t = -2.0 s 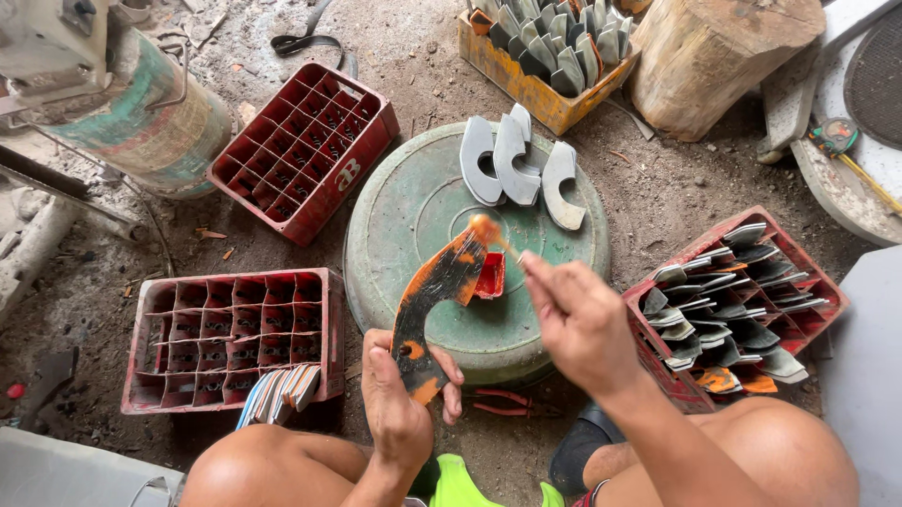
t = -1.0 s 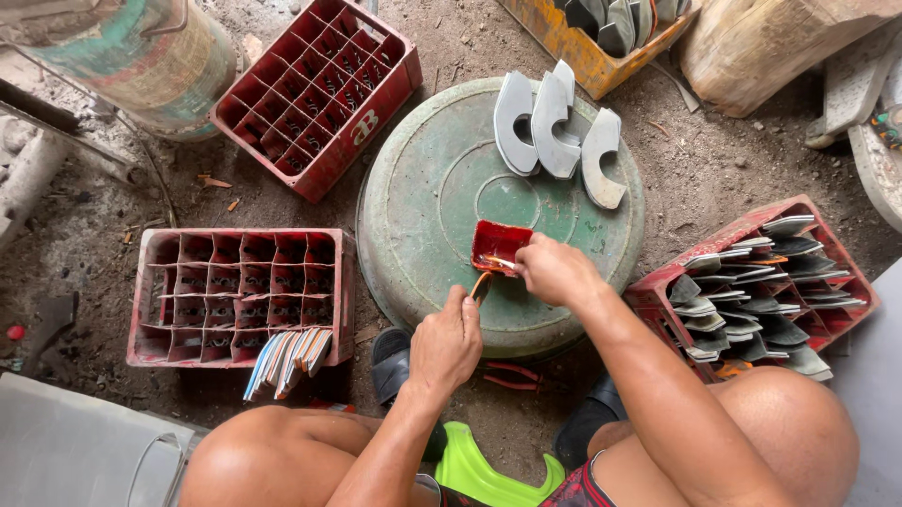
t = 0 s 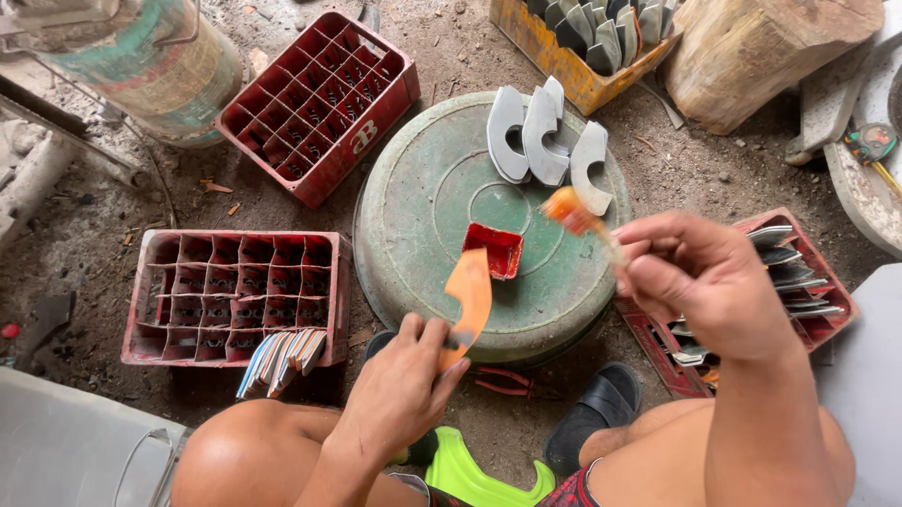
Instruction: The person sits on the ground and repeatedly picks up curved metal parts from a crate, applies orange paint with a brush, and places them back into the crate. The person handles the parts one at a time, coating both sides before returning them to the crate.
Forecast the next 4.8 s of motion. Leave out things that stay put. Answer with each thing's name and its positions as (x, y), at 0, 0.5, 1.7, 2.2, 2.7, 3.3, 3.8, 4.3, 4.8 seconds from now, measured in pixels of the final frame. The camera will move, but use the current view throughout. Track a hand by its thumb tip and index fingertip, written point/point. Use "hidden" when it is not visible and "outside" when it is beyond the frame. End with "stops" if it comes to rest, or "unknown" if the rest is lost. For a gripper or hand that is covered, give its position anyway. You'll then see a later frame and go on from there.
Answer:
curved metal plate painted orange: (471, 303) (516, 304) (521, 311) (515, 308) (494, 289) (484, 276) (486, 277) (523, 312) (533, 357)
paint-covered toothbrush: (603, 235) (581, 280) (554, 305) (556, 321) (529, 337) (518, 341) (564, 285) (592, 278) (539, 411)
left hand: (463, 368)/(443, 344) (495, 373)/(481, 332) (497, 381)/(485, 344) (493, 378)/(478, 342) (468, 356)/(449, 298) (460, 348)/(426, 283) (452, 356)/(432, 282) (474, 386)/(477, 349) (464, 396)/(476, 365)
right hand: (637, 269)/(614, 249) (605, 307)/(594, 283) (585, 335)/(572, 306) (588, 344)/(575, 317) (561, 368)/(547, 345) (550, 370)/(536, 342) (589, 327)/(582, 297) (624, 301)/(618, 277) (545, 421)/(574, 393)

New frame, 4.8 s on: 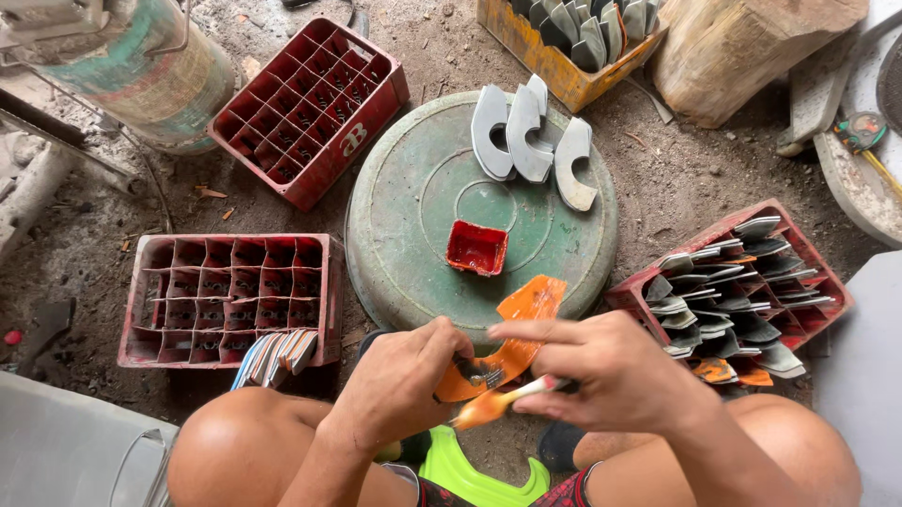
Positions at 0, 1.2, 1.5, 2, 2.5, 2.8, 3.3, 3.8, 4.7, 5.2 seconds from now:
curved metal plate painted orange: (513, 342) (483, 331) (489, 328) (481, 325) (466, 320) (469, 321) (481, 291) (494, 312) (500, 318) (505, 320)
paint-covered toothbrush: (519, 394) (530, 265) (539, 263) (541, 265) (525, 286) (542, 265) (575, 266) (560, 295) (556, 316) (569, 286)
left hand: (449, 385)/(457, 352) (493, 385)/(509, 343) (497, 387)/(514, 347) (499, 394)/(508, 348) (489, 389)/(494, 344) (491, 393)/(499, 348) (452, 351)/(459, 305) (438, 355)/(461, 309) (439, 355)/(467, 314) (438, 358)/(471, 319)
right hand: (526, 403)/(552, 375) (552, 286)/(552, 266) (560, 288)/(562, 267) (564, 293)/(565, 269) (555, 302)/(554, 277) (565, 290)/(566, 268) (602, 284)/(605, 261) (586, 308)/(583, 290) (583, 322)/(585, 307) (597, 296)/(598, 281)

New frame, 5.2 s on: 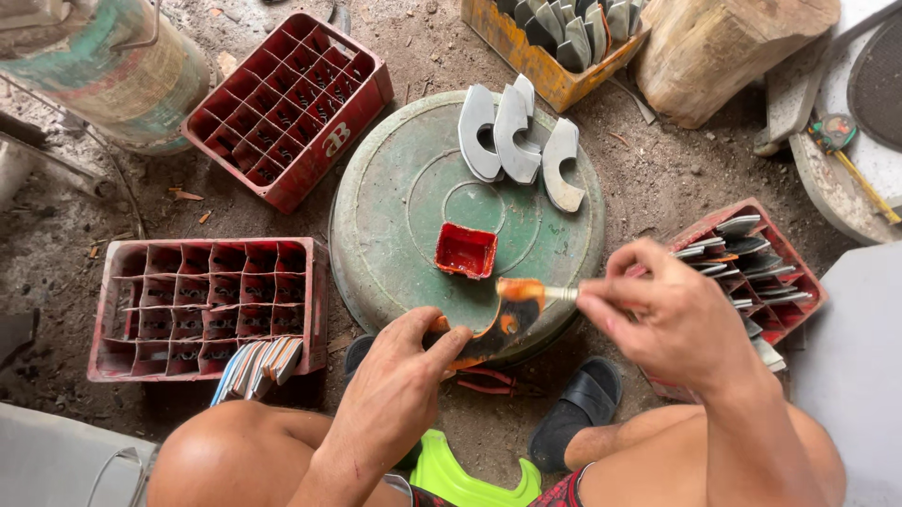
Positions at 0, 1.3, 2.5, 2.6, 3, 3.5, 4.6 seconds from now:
curved metal plate painted orange: (495, 328) (540, 337) (855, 315) (844, 314) (801, 314) (796, 325) (796, 325)
paint-covered toothbrush: (558, 293) (581, 444) (847, 325) (837, 324) (788, 324) (814, 331) (550, 174)
left hand: (428, 369)/(461, 329) (542, 359)/(545, 337) (712, 309)/(700, 321) (696, 307)/(686, 321) (687, 318)/(681, 332) (666, 321)/(662, 333) (433, 300)/(411, 273)
right hand: (587, 302)/(587, 287) (587, 435)/(586, 372) (836, 336)/(863, 325) (825, 333)/(855, 321) (785, 334)/(800, 320) (780, 338)/(836, 321) (545, 209)/(564, 196)

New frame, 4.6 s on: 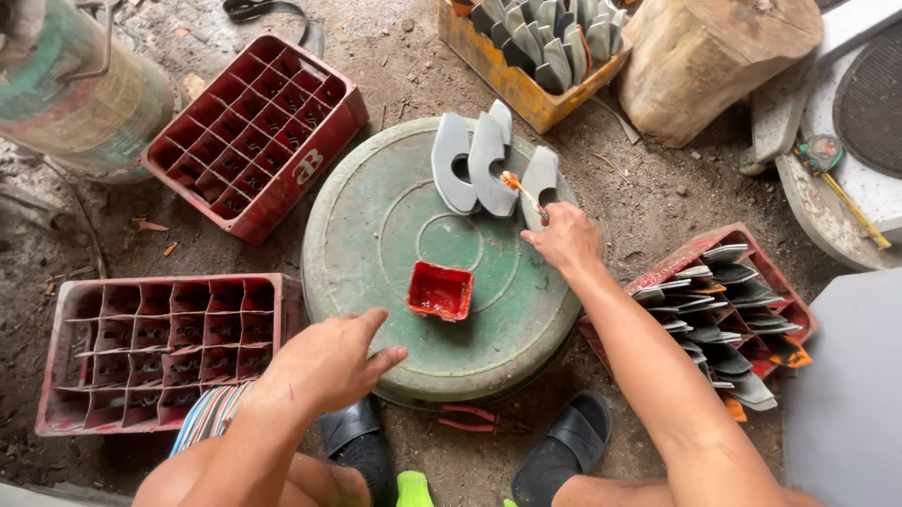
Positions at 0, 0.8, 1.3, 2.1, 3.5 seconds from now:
paint-covered toothbrush: (530, 199) (505, 254) (510, 217) (482, 219) (458, 224)
small stack of curved gray metal plates: (537, 187) (442, 239) (352, 292) (394, 263) (419, 286)
left hand: (399, 351)/(377, 317) (432, 293)/(434, 273) (353, 307)/(335, 305) (353, 289)/(378, 286) (423, 328)/(405, 323)
right hand: (525, 236)/(546, 222) (450, 311)/(470, 302) (479, 269)/(497, 249) (458, 228)/(462, 246) (427, 271)/(434, 222)

